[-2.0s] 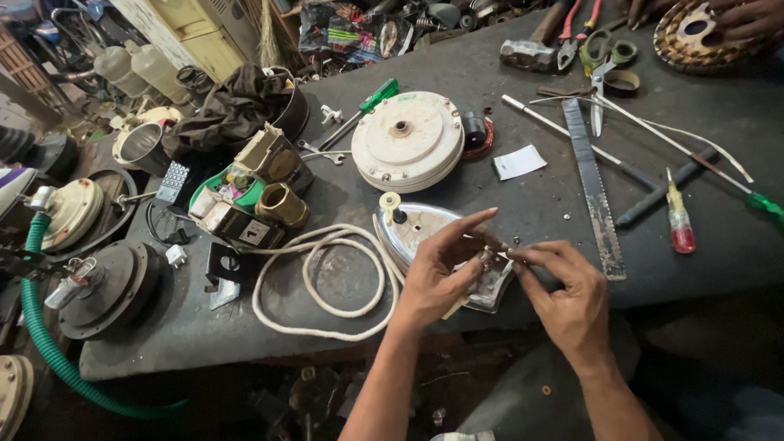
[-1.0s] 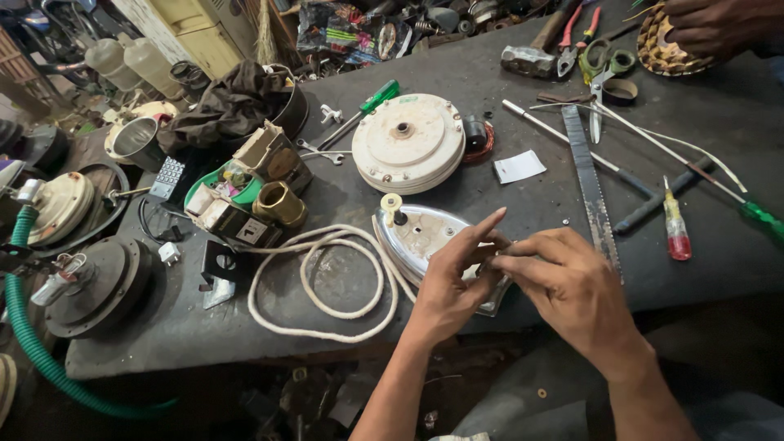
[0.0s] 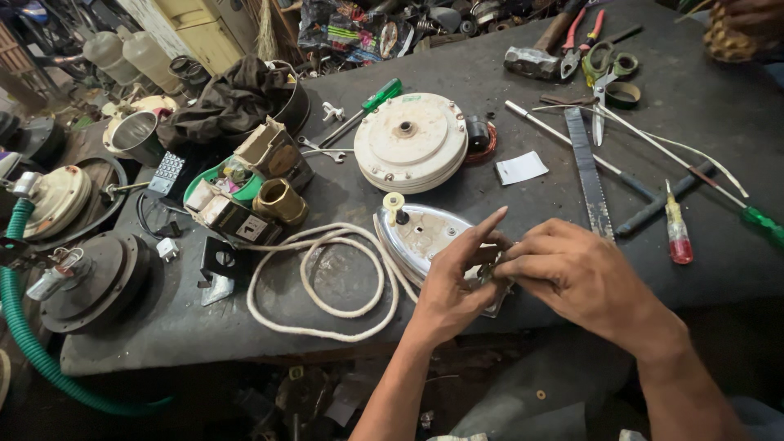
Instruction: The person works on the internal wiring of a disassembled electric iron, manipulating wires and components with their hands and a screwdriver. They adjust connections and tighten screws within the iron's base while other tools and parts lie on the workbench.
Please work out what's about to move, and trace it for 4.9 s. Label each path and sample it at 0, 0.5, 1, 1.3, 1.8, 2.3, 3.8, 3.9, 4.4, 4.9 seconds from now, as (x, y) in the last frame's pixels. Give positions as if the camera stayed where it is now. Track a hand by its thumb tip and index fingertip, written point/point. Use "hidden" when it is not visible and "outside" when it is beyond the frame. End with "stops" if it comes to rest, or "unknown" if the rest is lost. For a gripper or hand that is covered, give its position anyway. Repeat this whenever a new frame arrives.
thin wire leads of the iron's power cord: (486, 271) (492, 269) (498, 260) (501, 260) (502, 260) (501, 258) (492, 261) stops
left hand: (502, 283)/(505, 206) (504, 284)/(508, 205) (500, 276)/(510, 216) (500, 275)/(511, 217) (499, 268)/(495, 219) (498, 266)/(488, 216) (495, 263)/(476, 216) stops
right hand: (515, 289)/(498, 268) (519, 292)/(505, 269) (518, 277)/(510, 259) (520, 267)/(525, 243) (520, 269)/(526, 241) (516, 270)/(523, 242) (510, 276)/(511, 257) stops

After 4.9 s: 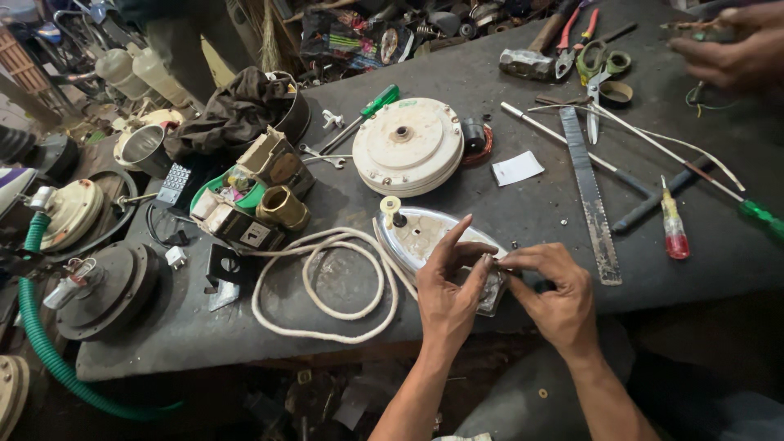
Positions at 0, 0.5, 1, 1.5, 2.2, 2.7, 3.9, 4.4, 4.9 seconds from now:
left hand: (488, 262)/(469, 216) (489, 261)/(471, 216) (491, 261)/(471, 217) (490, 263)/(474, 216) (500, 290)/(478, 227) (499, 285)/(471, 228) (492, 280)/(461, 220) (484, 278)/(454, 220) (482, 272)/(451, 209)
right hand: (505, 279)/(505, 260) (506, 276)/(513, 255) (507, 275)/(507, 259) (505, 279)/(507, 262) (509, 279)/(509, 262) (510, 275)/(510, 258) (501, 268)/(506, 249) stops

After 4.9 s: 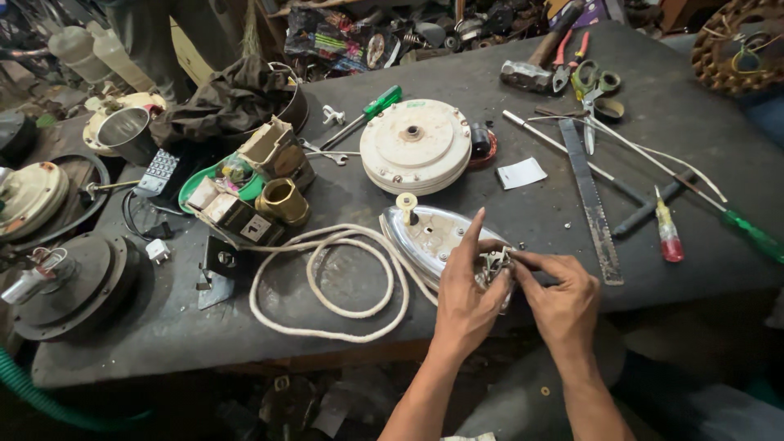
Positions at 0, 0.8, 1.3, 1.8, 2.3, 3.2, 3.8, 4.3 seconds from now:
left hand: (506, 271)/(479, 208) (506, 263)/(500, 202) stops

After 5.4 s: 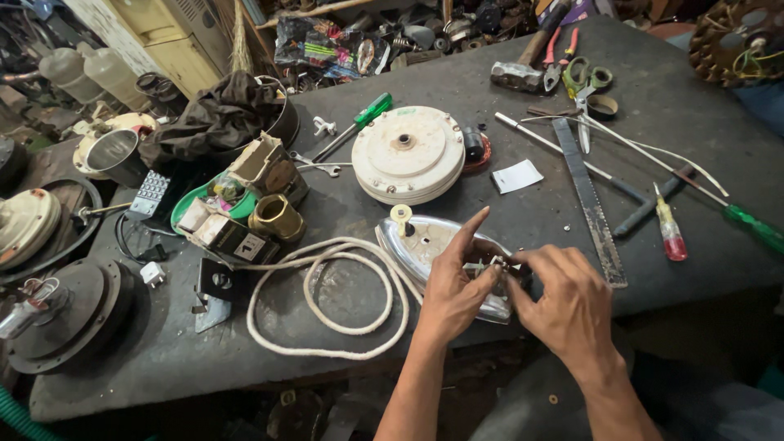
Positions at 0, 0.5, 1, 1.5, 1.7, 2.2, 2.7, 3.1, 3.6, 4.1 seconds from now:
thin wire leads of the iron's power cord: (489, 265) (488, 265) (489, 267) (491, 270) (492, 270) (491, 278) (495, 281) (493, 275) (495, 283) (496, 285)
left hand: (495, 272)/(487, 209) (497, 271)/(487, 208) (505, 274)/(489, 216) (486, 265)/(483, 225) (484, 270)/(482, 227) (475, 273)/(479, 231) (481, 272)/(473, 235) (482, 270)/(470, 235) (483, 270)/(469, 235) (475, 272)/(465, 244)
right hand: (509, 277)/(521, 260) (510, 273)/(519, 263) (510, 276)/(519, 262) (512, 275)/(519, 265) (514, 279)/(520, 262) (512, 285)/(515, 264) (522, 300)/(517, 284) (518, 297)/(513, 279) (516, 296)/(513, 276) (521, 296)/(522, 274)

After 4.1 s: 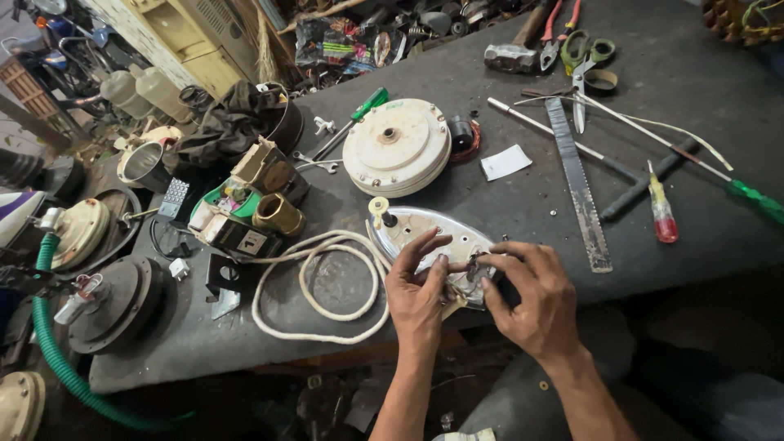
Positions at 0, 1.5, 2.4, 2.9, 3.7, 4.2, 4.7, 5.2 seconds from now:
thin wire leads of the iron's power cord: (463, 269) (459, 272) (465, 282) (469, 281) (480, 289) (475, 276) (473, 288) (472, 293)
left hand: (444, 258)/(435, 230) (450, 271)/(435, 241) (471, 285)/(439, 234) (468, 283)/(442, 241) (474, 295)/(452, 255) (467, 292)/(457, 252) (462, 296)/(452, 251) (467, 299)/(453, 253)
right hand: (487, 280)/(486, 259) (496, 281)/(491, 259) (486, 278)/(470, 261) (491, 278)/(484, 262) (508, 289)/(503, 272) (500, 263)/(505, 254) (488, 259)/(497, 251) (485, 259)/(493, 252)

